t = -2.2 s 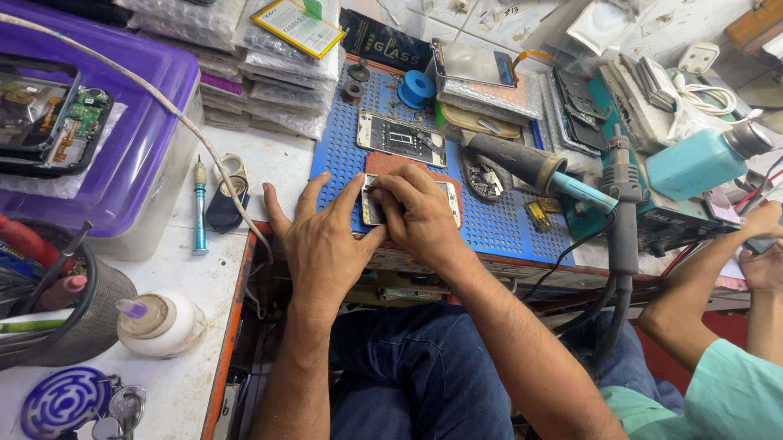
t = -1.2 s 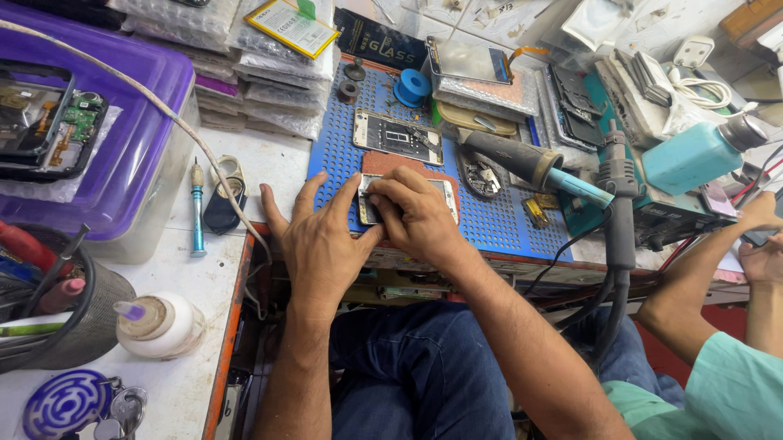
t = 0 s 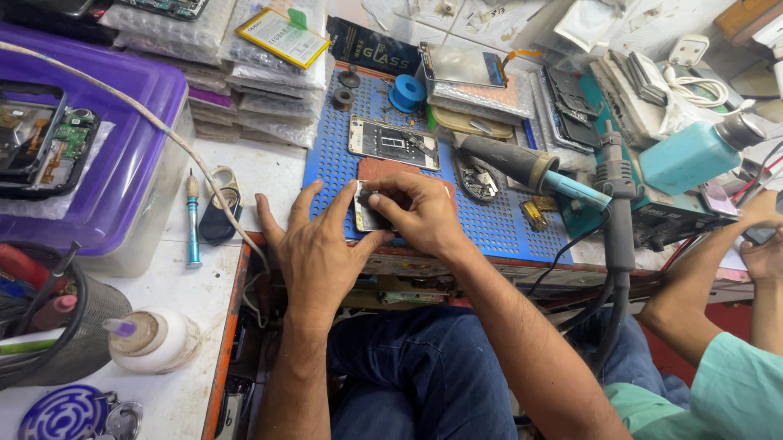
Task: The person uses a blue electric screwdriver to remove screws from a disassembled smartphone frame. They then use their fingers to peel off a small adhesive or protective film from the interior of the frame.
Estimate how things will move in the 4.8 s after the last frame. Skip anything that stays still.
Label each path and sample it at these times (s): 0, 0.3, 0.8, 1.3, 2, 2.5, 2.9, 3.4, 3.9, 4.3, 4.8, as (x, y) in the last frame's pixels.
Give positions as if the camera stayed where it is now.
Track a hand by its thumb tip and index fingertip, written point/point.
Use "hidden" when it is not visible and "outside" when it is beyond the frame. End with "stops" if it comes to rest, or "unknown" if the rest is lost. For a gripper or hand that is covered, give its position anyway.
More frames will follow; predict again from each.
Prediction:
small dark metal scraper blade: (366, 198) (363, 200) (365, 204) (366, 200) (366, 203) (366, 201) (366, 204) (365, 204) (363, 194) (386, 184) (378, 185)
left hand: (389, 236)/(354, 181) (387, 236)/(352, 182) (388, 238)/(353, 184) (386, 239)/(351, 184) (387, 238)/(354, 183) (385, 237)/(353, 184) (385, 239)/(352, 187) (386, 241)/(353, 186) (384, 239)/(352, 185) (390, 238)/(356, 181) (385, 238)/(357, 205)
right hand: (374, 199)/(372, 185) (372, 203)/(366, 194) (370, 208)/(364, 197) (372, 202)/(370, 193) (373, 202)/(369, 194) (373, 202)/(371, 195) (372, 206)/(367, 198) (371, 205)/(366, 198) (374, 197)/(372, 189) (391, 183)/(386, 178) (385, 183)/(382, 176)

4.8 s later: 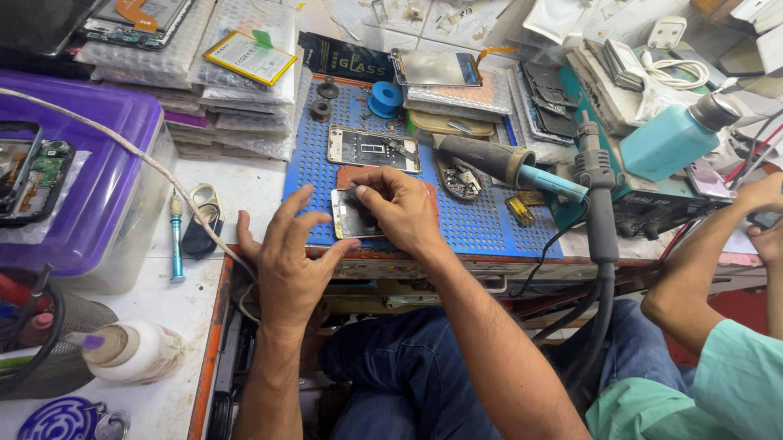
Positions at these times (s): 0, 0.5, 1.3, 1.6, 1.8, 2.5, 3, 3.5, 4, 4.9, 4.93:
small dark metal scraper blade: (354, 192) (352, 191) (349, 190) (348, 189) (348, 189) (348, 190) (349, 199) (377, 250) (379, 296) (382, 360) (383, 357)
left hand: (360, 243)/(329, 213) (357, 242)/(340, 217) (351, 242)/(340, 220) (352, 240)/(329, 218) (348, 243)/(335, 203) (349, 240)/(331, 211) (340, 331)/(339, 322) (314, 380)/(300, 381) (294, 398)/(286, 354) (294, 390)/(287, 364) (302, 390)/(285, 359)
right hand: (360, 189)/(358, 182) (359, 188)/(356, 179) (357, 189)/(354, 180) (357, 189)/(354, 178) (358, 189)/(355, 177) (357, 190)/(352, 179) (356, 199)/(354, 190) (387, 258)/(389, 247) (371, 371)/(369, 363) (388, 364)/(384, 356) (390, 364)/(385, 353)

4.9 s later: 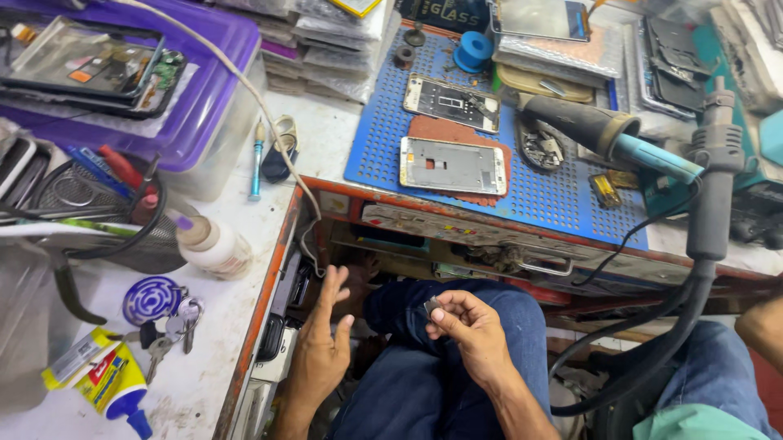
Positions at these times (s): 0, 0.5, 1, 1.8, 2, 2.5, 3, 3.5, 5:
small dark metal scraper blade: (432, 306) (416, 318) (443, 311) (418, 143) stops
left hand: (354, 311)/(344, 281) (397, 296)/(407, 293) (428, 320)/(415, 283) (436, 189)/(382, 98) (437, 186)/(383, 100) stops
right hand: (437, 312)/(435, 302) (430, 333)/(431, 308) (447, 317)/(449, 309) (428, 148)/(425, 135) (426, 150)/(426, 141) (427, 148)/(426, 141) (426, 148)/(423, 139) stops

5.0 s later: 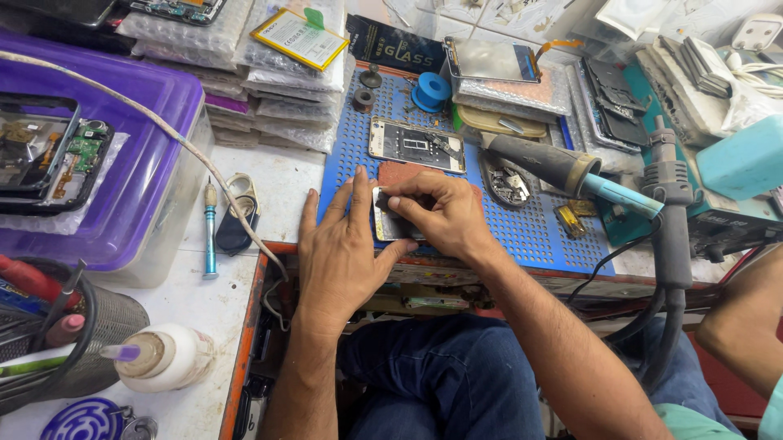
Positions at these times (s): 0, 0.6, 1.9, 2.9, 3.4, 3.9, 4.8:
left hand: (415, 246)/(355, 164) (416, 246)/(356, 167) (414, 244)/(356, 164) (414, 245)/(360, 167) (417, 245)/(360, 168) (415, 244)/(361, 168) (411, 244)/(365, 177)

